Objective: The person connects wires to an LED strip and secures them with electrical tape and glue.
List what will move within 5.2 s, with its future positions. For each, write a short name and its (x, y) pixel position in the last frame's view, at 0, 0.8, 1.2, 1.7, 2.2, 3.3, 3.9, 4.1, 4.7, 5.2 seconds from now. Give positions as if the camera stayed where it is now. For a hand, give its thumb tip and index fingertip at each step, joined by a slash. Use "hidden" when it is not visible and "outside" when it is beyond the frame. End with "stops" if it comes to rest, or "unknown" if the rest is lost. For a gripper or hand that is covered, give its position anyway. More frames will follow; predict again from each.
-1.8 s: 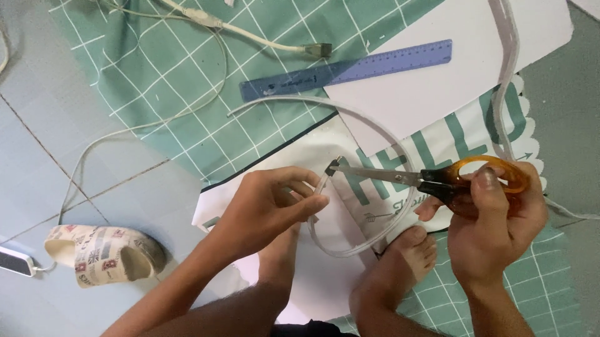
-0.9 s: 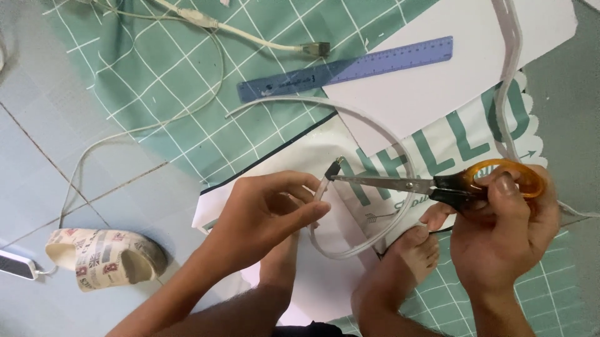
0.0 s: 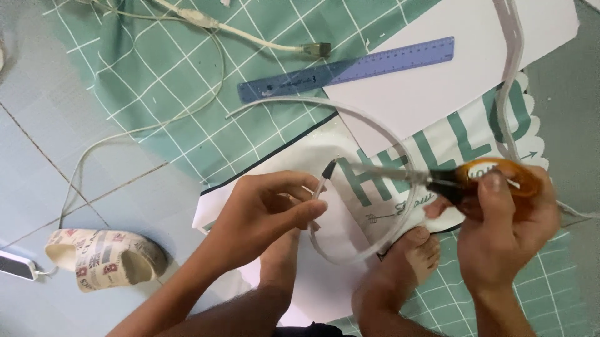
orange-handled scissors: (439, 179) (418, 153) (405, 164) (416, 197) (379, 226) (379, 224) (376, 226) (374, 225) (366, 227) (371, 228)
LED strip with black-taped end: (413, 185) (425, 189) (424, 186) (420, 171) (421, 168) (422, 170) (423, 170) (422, 171) (422, 174) (427, 178)
left hand: (320, 217)/(325, 196) (328, 220)/(330, 205) (325, 221)/(327, 204) (327, 215)/(318, 204) (329, 214)/(317, 206) (326, 213)/(315, 203) (326, 211)/(314, 206) (323, 209)/(313, 201) (322, 209)/(318, 197) (320, 209)/(322, 200)
right hand: (491, 178)/(494, 173) (434, 173)/(443, 156) (447, 162)/(424, 185) (397, 234)/(395, 209) (395, 264)/(382, 220) (390, 260)/(383, 218) (389, 263)/(378, 219) stops

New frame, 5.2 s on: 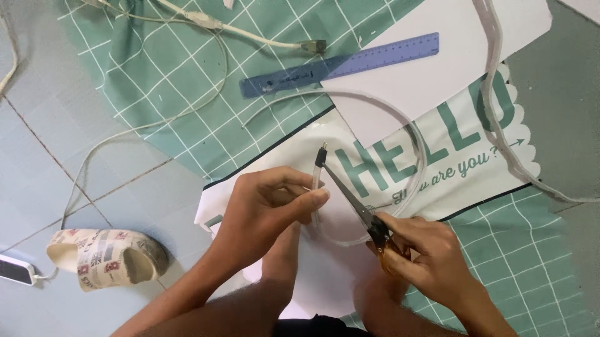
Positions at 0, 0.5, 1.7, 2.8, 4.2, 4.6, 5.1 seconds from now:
orange-handled scissors: (371, 223) (372, 222) (377, 224) (394, 225) (395, 232) (387, 243) (390, 245)
LED strip with black-taped end: (424, 168) (426, 169) (422, 174) (405, 176) (409, 184) stops
left hand: (321, 203)/(323, 194) (319, 202)/(324, 193) (323, 213)/(329, 203) (322, 228)/(333, 218) (327, 239)/(337, 228) (327, 242)/(337, 230) (326, 242)/(337, 234)
right hand: (387, 258)/(376, 215) (388, 256)/(378, 215) (390, 256)/(379, 217) (413, 260)/(393, 216) (419, 268)/(393, 223) (407, 270)/(381, 231) (412, 275)/(384, 236)

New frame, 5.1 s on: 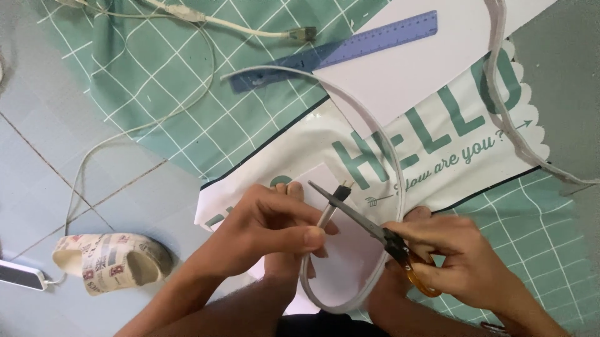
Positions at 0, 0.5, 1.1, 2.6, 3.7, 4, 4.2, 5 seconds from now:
orange-handled scissors: (388, 239) (383, 243) (387, 241) (387, 241) (378, 244) (382, 251) stops
right hand: (412, 268)/(381, 229) (405, 271)/(380, 233) (418, 273)/(381, 231) (405, 272)/(382, 233) (403, 269)/(370, 234) (400, 281)/(376, 243) (400, 270)/(376, 234) (402, 275)/(377, 235)

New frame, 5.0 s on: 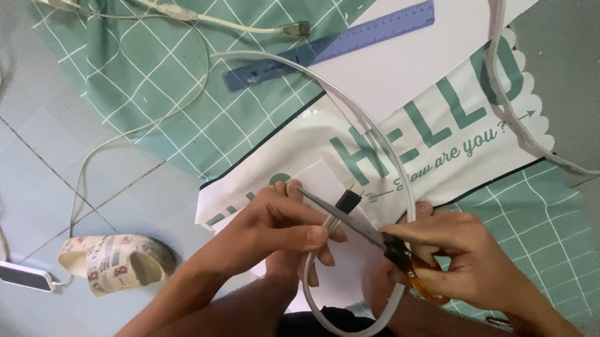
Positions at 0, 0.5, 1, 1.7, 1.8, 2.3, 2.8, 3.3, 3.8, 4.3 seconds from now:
orange-handled scissors: (387, 244) (386, 238) (381, 240) (383, 234) (384, 231) (378, 239) (385, 238) (380, 244) (379, 240) (376, 247)
LED strip with black-taped end: (404, 178) (404, 176) (398, 173) (397, 176) (397, 176) (394, 176) stops
left hand: (318, 234)/(338, 237) (316, 236)/(337, 238) (314, 230)/(332, 236) (323, 241)/(335, 238) (323, 240)/(334, 238) (322, 240)/(334, 238) (322, 245)/(332, 244) (323, 248)/(334, 246) stops
right hand: (407, 272)/(380, 232) (405, 266)/(378, 231) (407, 265)/(375, 232) (411, 263)/(376, 228) (412, 262)/(378, 226) (399, 263)/(371, 231) (393, 274)/(374, 235) (392, 274)/(371, 237) (409, 267)/(373, 234) (396, 271)/(367, 238)

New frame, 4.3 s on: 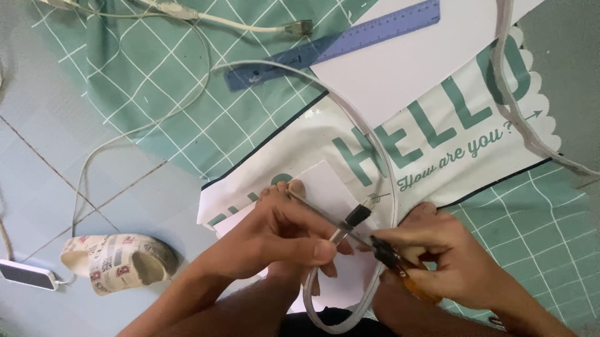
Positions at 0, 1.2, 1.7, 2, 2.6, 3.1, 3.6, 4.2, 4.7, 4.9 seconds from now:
orange-handled scissors: (377, 248) (374, 239) (384, 222) (376, 231) (374, 239) (375, 237) (382, 234) (373, 239) (389, 228) (377, 238)
right hand: (397, 273)/(368, 239) (391, 265)/(369, 231) (389, 255)/(372, 224) (386, 261)/(368, 227) (381, 265)/(363, 236) (390, 266)/(368, 231) (388, 267)/(371, 227) (385, 266)/(365, 232) (394, 262)/(375, 224) (403, 265)/(369, 231)

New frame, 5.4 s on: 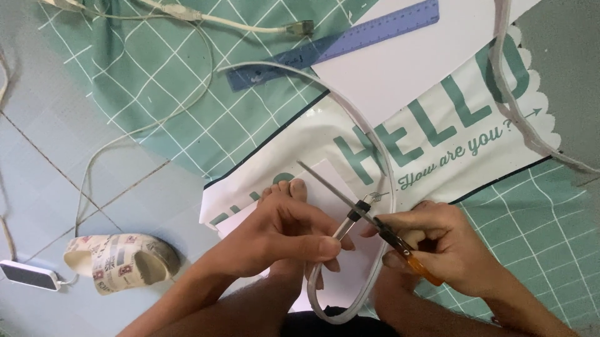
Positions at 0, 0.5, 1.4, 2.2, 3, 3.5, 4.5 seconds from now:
orange-handled scissors: (382, 229) (382, 234) (401, 215) (388, 187) (378, 183) (386, 177) (378, 158)
LED strip with black-taped end: (392, 178) (393, 178) (399, 178) (419, 179) (417, 172) (424, 172) (424, 158)
left hand: (329, 248)/(338, 249) (329, 246)/(338, 247) (330, 241)/(346, 245) (338, 237)/(353, 239) (346, 244)/(357, 241) (354, 243)/(364, 239) (357, 211)/(367, 209)
right hand: (390, 259)/(372, 227) (391, 268)/(371, 229) (401, 247)/(385, 215) (374, 219)/(372, 199) (365, 218)/(360, 198) (366, 216)/(367, 203) (365, 201)/(358, 183)

